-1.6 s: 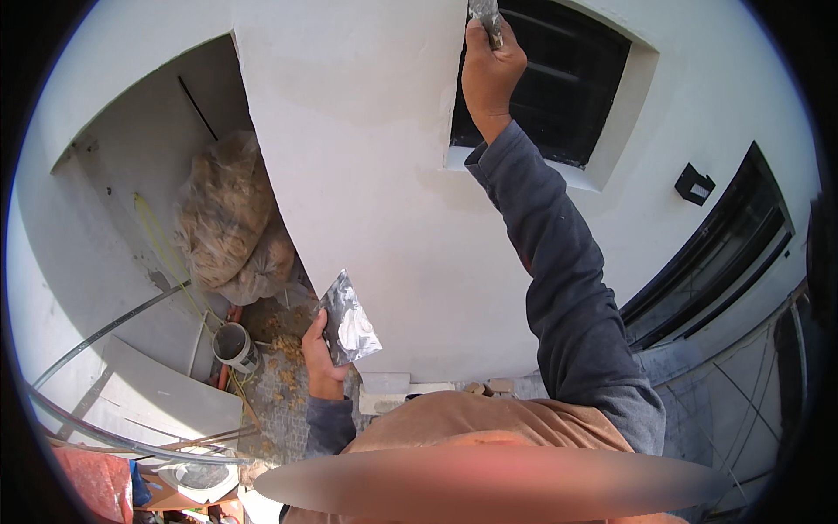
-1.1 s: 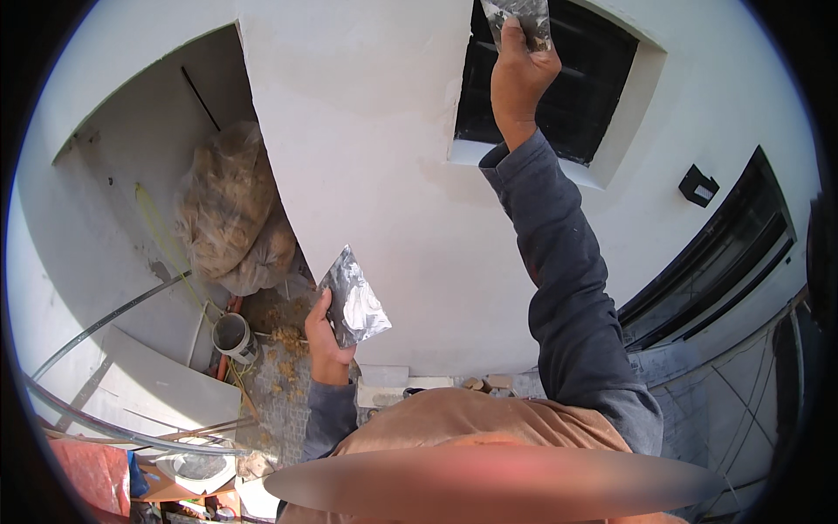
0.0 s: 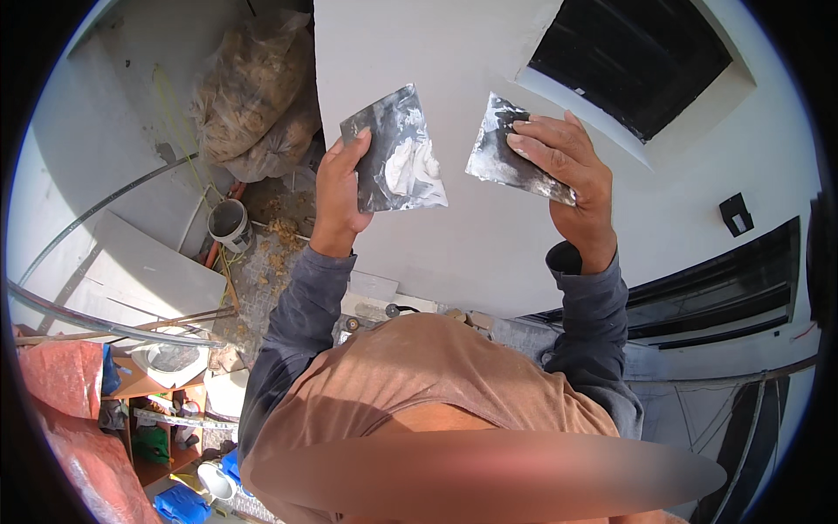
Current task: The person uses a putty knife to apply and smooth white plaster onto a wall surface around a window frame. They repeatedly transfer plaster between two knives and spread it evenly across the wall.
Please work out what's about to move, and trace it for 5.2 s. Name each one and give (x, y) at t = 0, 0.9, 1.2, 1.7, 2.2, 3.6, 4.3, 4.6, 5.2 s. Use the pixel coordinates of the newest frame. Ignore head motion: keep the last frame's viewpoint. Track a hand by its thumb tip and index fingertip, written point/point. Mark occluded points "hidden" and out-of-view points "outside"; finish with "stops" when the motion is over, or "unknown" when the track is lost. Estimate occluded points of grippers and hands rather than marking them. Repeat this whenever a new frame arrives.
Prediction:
metal putty knife blade: (394, 152) (405, 137) (419, 132) (362, 41) (373, 37) (375, 40) (379, 41) (379, 40) (442, 60)
metal putty knife blade: (519, 151) (484, 179) (485, 186) (638, 69) outside outside outside outside (442, 109)
left hand: (363, 136)/(377, 126) (376, 118)/(392, 114) (399, 105)/(414, 99) (322, 28)/(340, 22) (339, 24)/(354, 17) (340, 27)/(355, 21) (343, 28)/(357, 21) (345, 27)/(360, 21) (410, 62)/(438, 62)
right hand: (522, 164)/(513, 135) (504, 200)/(480, 159) (507, 221)/(487, 188) (630, 79)/(620, 69) outside outside unknown

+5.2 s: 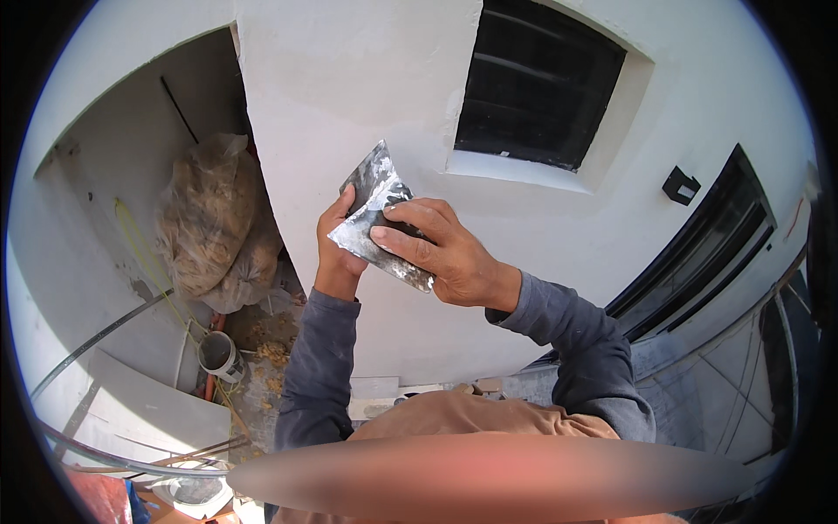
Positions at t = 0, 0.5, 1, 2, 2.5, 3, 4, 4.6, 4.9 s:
metal putty knife blade: (375, 177) (320, 177) (325, 178) (350, 335) (342, 361) (351, 336) (492, 315) (462, 307) (459, 306)
metal putty knife blade: (386, 236) outside (447, 113) (471, 81) (482, 66) (526, 58) (493, 291) (502, 330) (549, 340)
left hand: (347, 187)/(371, 179) (285, 169)/(301, 156) (289, 176)/(301, 161) (325, 321)/(337, 306) (317, 354)/(325, 339) (327, 329)/(336, 312) (476, 326)/(492, 302) (449, 314)/(459, 302) (455, 292)/(469, 293)
right hand: (415, 245)/(375, 231) outside (456, 129)/(424, 106) (509, 23)/(514, 8) (479, 66)/(483, 49) (512, 46)/(518, 26) (498, 289)/(487, 284) (497, 345)/(487, 322) (556, 342)/(549, 335)

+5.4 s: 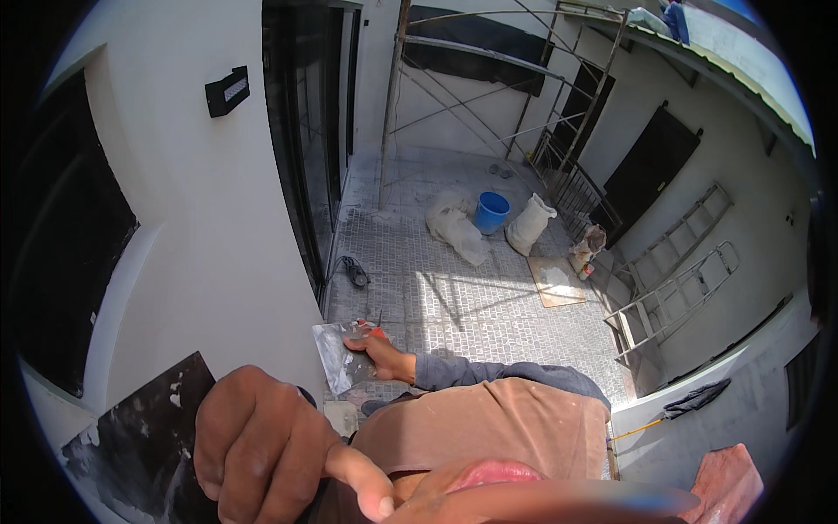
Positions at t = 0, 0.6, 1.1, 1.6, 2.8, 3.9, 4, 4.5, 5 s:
metal putty knife blade: (147, 448) (157, 458) (209, 402) (188, 434) (225, 469) (218, 455) (191, 461) (164, 493) outside
metal putty knife blade: (344, 356) (343, 358) (312, 308) (239, 379) (254, 420) (256, 406) (236, 399) (211, 427) (40, 357)
left hand: (194, 491)/(191, 489) (214, 480)/(219, 486) (183, 413)/(183, 393) (169, 450)/(163, 435) (214, 476)/(211, 458) (206, 463)/(200, 450) (175, 477)/(172, 463) (152, 509)/(146, 497) unknown
right hand: (343, 339)/(337, 344) (343, 344)/(334, 348) (316, 311)/(314, 317) (267, 389)/(234, 394) (269, 411)/(242, 416) (276, 392)/(243, 405) (265, 395)/(228, 402) (220, 402)/(199, 427) unknown

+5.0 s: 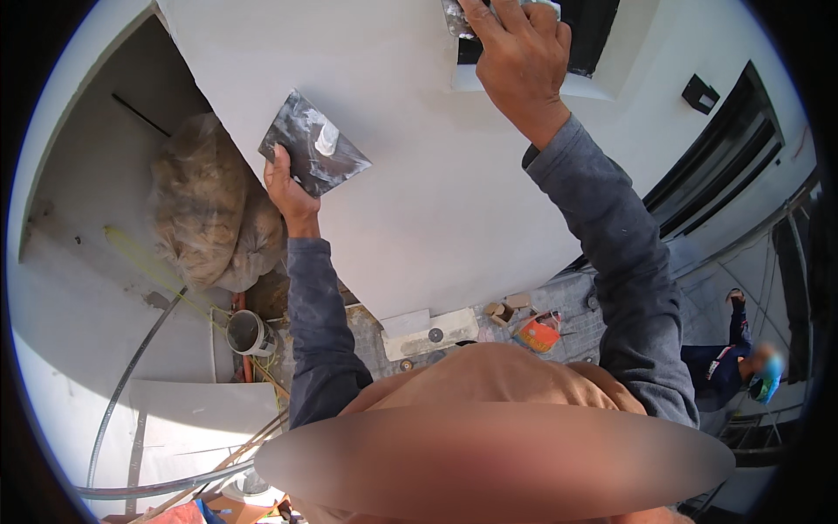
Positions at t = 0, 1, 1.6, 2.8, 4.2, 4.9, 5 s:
metal putty knife blade: (495, 10) outside (450, 23) outside (435, 50) hidden hidden
right hand: (491, 27)/(475, 2) (456, 1)/outside (455, 39)/(418, 21) outside (440, 54)/(407, 31) outside unknown

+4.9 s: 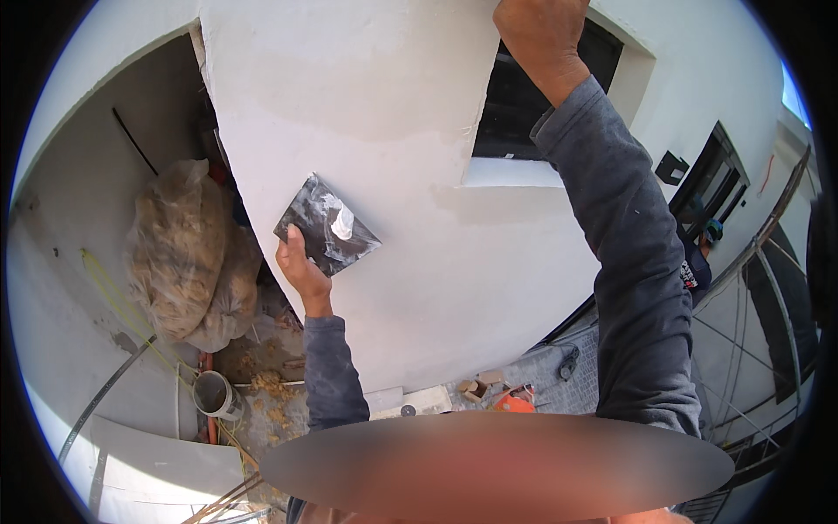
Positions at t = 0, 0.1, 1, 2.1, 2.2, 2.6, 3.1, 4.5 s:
metal putty knife blade: (326, 225) (326, 225) (326, 227) (320, 229) (323, 255) (348, 355) (329, 406) (342, 366)
metal putty knife blade: hidden hidden hidden outside outside (524, 16) (498, 13) (423, 311)
right hand: outside outside outside outside outside outside outside (444, 297)/(427, 297)

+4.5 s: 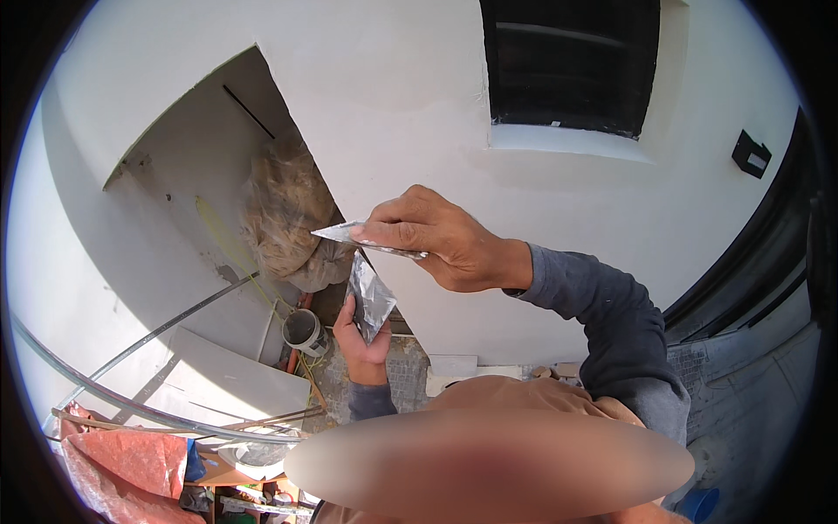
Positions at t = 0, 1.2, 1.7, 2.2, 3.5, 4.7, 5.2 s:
metal putty knife blade: (369, 297) (343, 162) (361, 157) stops
metal putty knife blade: (369, 238) (468, 80) (474, 27) outside (429, 43) outside (420, 32)
left hand: (345, 299)/(357, 285) (310, 151)/(322, 145) (326, 147)/(342, 139) stops
right hand: (405, 236)/(358, 224) (494, 104)/(474, 70) (463, 39)/(435, 18) outside (421, 53)/(401, 27) outside (400, 47)/(385, 19)

